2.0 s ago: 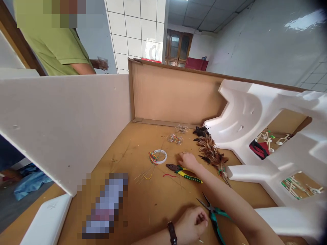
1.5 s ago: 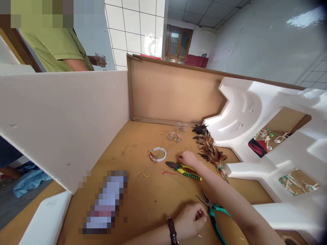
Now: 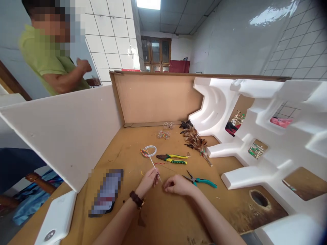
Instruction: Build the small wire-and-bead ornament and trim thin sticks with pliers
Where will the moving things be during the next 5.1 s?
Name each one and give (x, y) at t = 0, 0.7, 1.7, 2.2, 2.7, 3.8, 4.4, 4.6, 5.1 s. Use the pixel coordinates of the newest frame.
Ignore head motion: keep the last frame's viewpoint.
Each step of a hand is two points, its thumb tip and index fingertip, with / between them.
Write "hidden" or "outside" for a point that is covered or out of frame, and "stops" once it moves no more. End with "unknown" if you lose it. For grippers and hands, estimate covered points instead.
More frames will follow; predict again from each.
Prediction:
thin white stick: (154, 165) (176, 145) (165, 149) (164, 153) (165, 159) (166, 158) (159, 149) (159, 151) (163, 160)
thin metal wire: (163, 187) (168, 166) (169, 177) (167, 180) (168, 179) (169, 178) (166, 180) (165, 180) (168, 178)
left hand: (160, 168)/(159, 174) (161, 163)/(158, 167) (168, 174)/(167, 175) (168, 175)/(168, 176) (168, 176)/(169, 177) (168, 177)/(170, 179) (167, 174)/(166, 174) (167, 175)/(167, 173) (167, 177)/(169, 178)
right hand: (168, 191)/(166, 191) (178, 169)/(178, 170) (170, 177)/(171, 178) (168, 181)/(169, 183) (168, 182)/(169, 184) (170, 181)/(169, 185) (168, 184)/(167, 187) (167, 183)/(167, 187) (171, 181)/(170, 184)

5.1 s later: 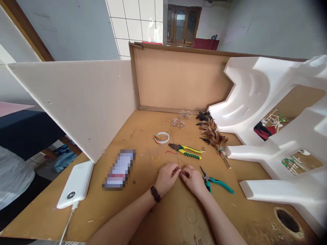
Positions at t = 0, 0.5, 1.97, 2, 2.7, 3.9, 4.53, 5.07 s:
teal-handled needle-nose pliers: (207, 179) (207, 179) (206, 182) (205, 183) (201, 182) (201, 183) (200, 182) (196, 193)
thin white stick: (176, 151) (187, 150) (189, 162) (188, 166) (186, 186) (187, 185) (187, 183) (180, 168)
thin metal wire: (180, 171) (180, 172) (181, 189) (181, 190) hidden hidden hidden hidden
left hand: (179, 170)/(181, 172) (180, 171)/(182, 173) (185, 182)/(187, 179) (185, 182)/(187, 180) (187, 190)/(190, 189) (186, 190)/(190, 189) (186, 192)/(187, 192) (182, 173)/(181, 172)
right hand: (183, 174)/(181, 177) (181, 175)/(180, 178) (212, 195)/(204, 188) (211, 195)/(204, 188) (206, 194)/(201, 189) (204, 195)/(201, 192) (204, 192)/(202, 190) (202, 204)/(200, 201)

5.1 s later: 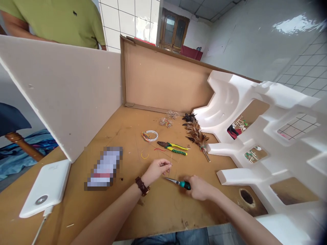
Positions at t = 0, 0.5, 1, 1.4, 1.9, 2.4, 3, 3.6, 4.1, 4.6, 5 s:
teal-handled needle-nose pliers: (183, 184) (181, 187) (189, 184) (196, 182) (199, 177) (194, 174) (190, 176) (189, 175) (188, 176) (191, 175) (185, 189)
thin white stick: (171, 162) (174, 168) (174, 172) (169, 159) (171, 159) (180, 157) (177, 182) (176, 183) (178, 178) (176, 183) (174, 170)
left hand: (173, 166)/(171, 166) (175, 171)/(174, 172) (177, 173)/(173, 174) (169, 165)/(169, 167) (172, 169)/(170, 170) (179, 180)/(177, 179) (180, 185)/(178, 184) (179, 185)/(178, 185) (178, 185)/(177, 185) (178, 185)/(174, 185) (176, 172)/(174, 173)

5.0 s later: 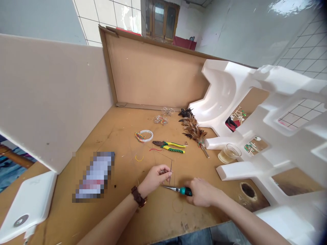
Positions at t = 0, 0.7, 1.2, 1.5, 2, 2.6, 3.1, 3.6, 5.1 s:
teal-handled needle-nose pliers: (183, 191) (183, 191) (199, 183) (198, 179) (193, 179) (189, 180) (189, 180) (189, 180) (192, 156)
thin white stick: (171, 171) (168, 168) (168, 168) (172, 178) (176, 183) (176, 188) (176, 190) (175, 191) (172, 178)
left hand: (173, 174)/(170, 175) (170, 169)/(169, 171) (168, 171)/(168, 174) (173, 178)/(171, 177) (177, 190)/(175, 189) (178, 194)/(177, 194) (177, 194)/(177, 194) (177, 193)/(176, 194) (175, 178)/(171, 180)
right hand: (188, 198)/(189, 195) (188, 199)/(188, 194) (203, 191)/(199, 187) (201, 188)/(199, 186) (196, 188)/(192, 188) (192, 188)/(189, 191) (192, 188)/(190, 190) (193, 188)/(191, 190) (193, 157)/(186, 158)

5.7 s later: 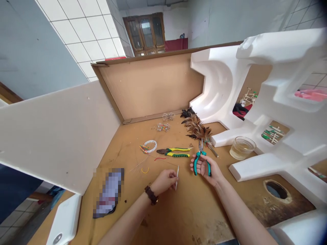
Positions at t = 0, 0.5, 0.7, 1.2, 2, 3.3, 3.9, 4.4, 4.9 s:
teal-handled needle-nose pliers: (201, 155) (203, 153) (206, 152) (202, 156) (203, 159) (206, 160) stops
thin white stick: (177, 178) (173, 174) (175, 179) (175, 178) (175, 181) (178, 169) hidden hidden (152, 126)
thin metal wire: hidden hidden hidden hidden hidden (186, 169) (186, 164) (192, 158) (192, 157)
left hand: (180, 178)/(176, 179) (177, 173)/(173, 178) (178, 178)/(174, 183) (175, 179)/(173, 183) (177, 180)/(174, 183) (184, 172)/(180, 172) (178, 161)/(178, 160) (173, 158)/(174, 158) (154, 122)/(152, 121)
right hand: (200, 155)/(194, 156) (200, 156)/(198, 155) (203, 157)/(203, 153) (200, 161)/(201, 157) (204, 165)/(205, 157) (190, 168)/(187, 166) (191, 165)/(190, 165) (194, 161)/(194, 161) (194, 161)/(194, 160)

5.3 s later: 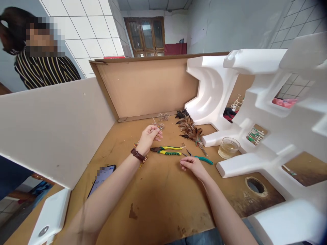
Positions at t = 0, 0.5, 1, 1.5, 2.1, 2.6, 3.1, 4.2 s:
teal-handled needle-nose pliers: (196, 158) (196, 158) (196, 158) (196, 158) (196, 158) (192, 159) (195, 160) (188, 159)
thin white stick: (156, 125) (156, 124) (177, 163) (174, 152) (165, 139) (161, 142) (163, 137) (175, 153)
thin metal wire: (180, 162) (176, 166) (178, 165) (175, 166) (173, 166) (165, 177) (164, 179) (164, 182)
left hand: (159, 129)/(158, 130) (161, 127)/(159, 127) (177, 163)/(179, 162) (175, 161)/(176, 160) (173, 159)/(173, 159) (169, 155)/(169, 156) (169, 157)/(170, 157) (174, 164)/(176, 164)
right hand: (181, 163)/(180, 162) (177, 170)/(176, 169) (180, 166)/(177, 167) (177, 169)/(174, 171) (175, 168)/(174, 171) (193, 172)/(196, 156) (199, 168)/(200, 160) (194, 167)/(192, 165)

